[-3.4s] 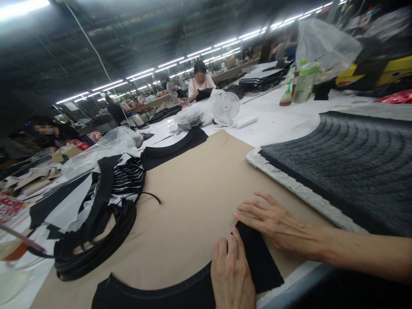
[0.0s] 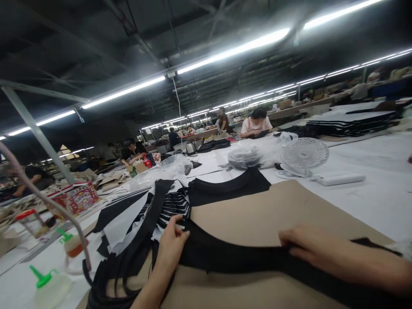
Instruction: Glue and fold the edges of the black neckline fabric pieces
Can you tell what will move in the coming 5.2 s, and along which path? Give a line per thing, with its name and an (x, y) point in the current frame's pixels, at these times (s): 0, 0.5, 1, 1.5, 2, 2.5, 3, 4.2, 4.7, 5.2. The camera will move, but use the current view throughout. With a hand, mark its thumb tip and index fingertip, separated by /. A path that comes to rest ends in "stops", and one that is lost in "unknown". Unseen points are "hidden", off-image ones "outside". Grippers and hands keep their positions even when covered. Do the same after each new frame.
black curved neckline fabric piece: (248, 259) (225, 190) (228, 195) stops
left hand: (187, 231)/(182, 219) (194, 193)/(190, 187) (250, 254)/(254, 250) unknown
right hand: (297, 255)/(290, 257) (241, 186)/(242, 182) (402, 271)/(376, 257) unknown

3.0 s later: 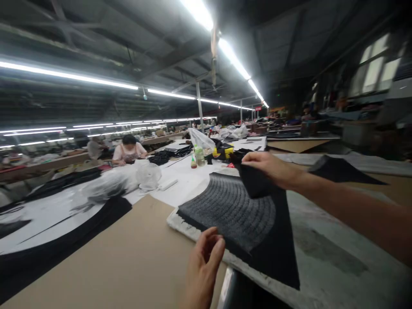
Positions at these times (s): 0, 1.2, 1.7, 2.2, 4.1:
black curved neckline fabric piece: (256, 180) outside outside stops

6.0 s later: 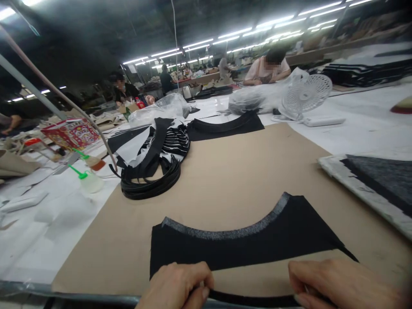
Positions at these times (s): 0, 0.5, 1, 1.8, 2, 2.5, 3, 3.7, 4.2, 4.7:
thin black strip: (251, 301) (249, 285) (248, 269) (236, 237) (236, 237) (237, 237) (236, 237) (237, 237) (245, 235) (253, 234)

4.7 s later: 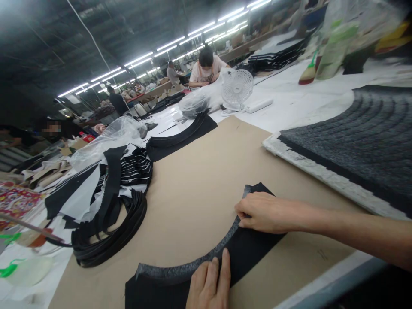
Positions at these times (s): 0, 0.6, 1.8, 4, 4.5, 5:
black curved neckline fabric piece: (230, 259) (230, 259) (230, 259) (210, 277) (206, 280) (219, 280)
thin black strip: (223, 251) (224, 249) (232, 237) (196, 275) (189, 279) (208, 274)
left hand: (213, 273)/(224, 252) (214, 268)/(226, 249) (238, 244)/(244, 224) outside/(168, 289) outside outside/(166, 307)
right hand: (245, 221)/(249, 226) (243, 220)/(248, 219) (252, 199)/(253, 199) (236, 231)/(231, 226) unknown

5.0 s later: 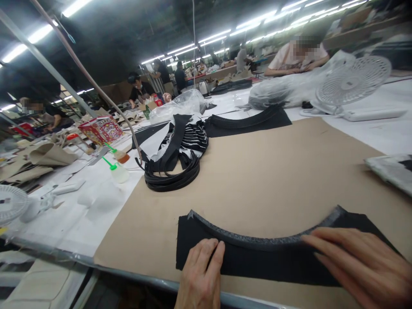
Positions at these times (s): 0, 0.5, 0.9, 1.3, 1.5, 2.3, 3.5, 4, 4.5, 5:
thin black strip: (270, 245) (279, 242) (279, 242) (279, 242) (279, 242) (280, 243) (279, 245) stops
left hand: (209, 264)/(223, 245) (227, 257)/(230, 238) (228, 257)/(229, 236) (211, 251)/(217, 233) (191, 229)/(197, 217) (196, 223)/(196, 222) (194, 221)/(195, 220) (191, 219)/(193, 222) (191, 219)/(191, 221) (186, 222)/(194, 221)
right hand: (324, 258)/(299, 242) (265, 261)/(246, 252) (262, 264)/(244, 250) (256, 262)/(243, 250) (251, 254)/(233, 243) (232, 249)/(224, 242) (234, 249)/(224, 238) (232, 248)/(222, 236) (233, 253)/(223, 241) (234, 248)/(221, 238)

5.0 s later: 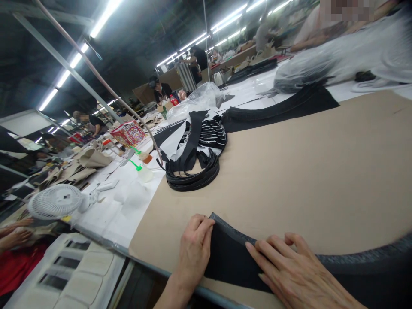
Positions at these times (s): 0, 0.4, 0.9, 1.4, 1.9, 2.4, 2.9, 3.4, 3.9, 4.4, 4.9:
left hand: (209, 226)/(217, 225) (204, 237)/(217, 222) (203, 224)/(208, 214) (210, 230)/(207, 229) (203, 233)/(213, 229) (205, 242)/(217, 228) (204, 241)/(215, 226) (203, 239)/(215, 225) (203, 242)/(214, 227) stops
right hand: (267, 265)/(249, 249) (266, 268)/(249, 250) (268, 266)/(248, 252) (232, 238)/(223, 226) (225, 232)/(219, 231) (226, 231)/(218, 231) (232, 238)/(218, 233) (231, 242)/(216, 228) (232, 245)/(215, 228) (230, 245)/(212, 226) (226, 242)/(208, 222)

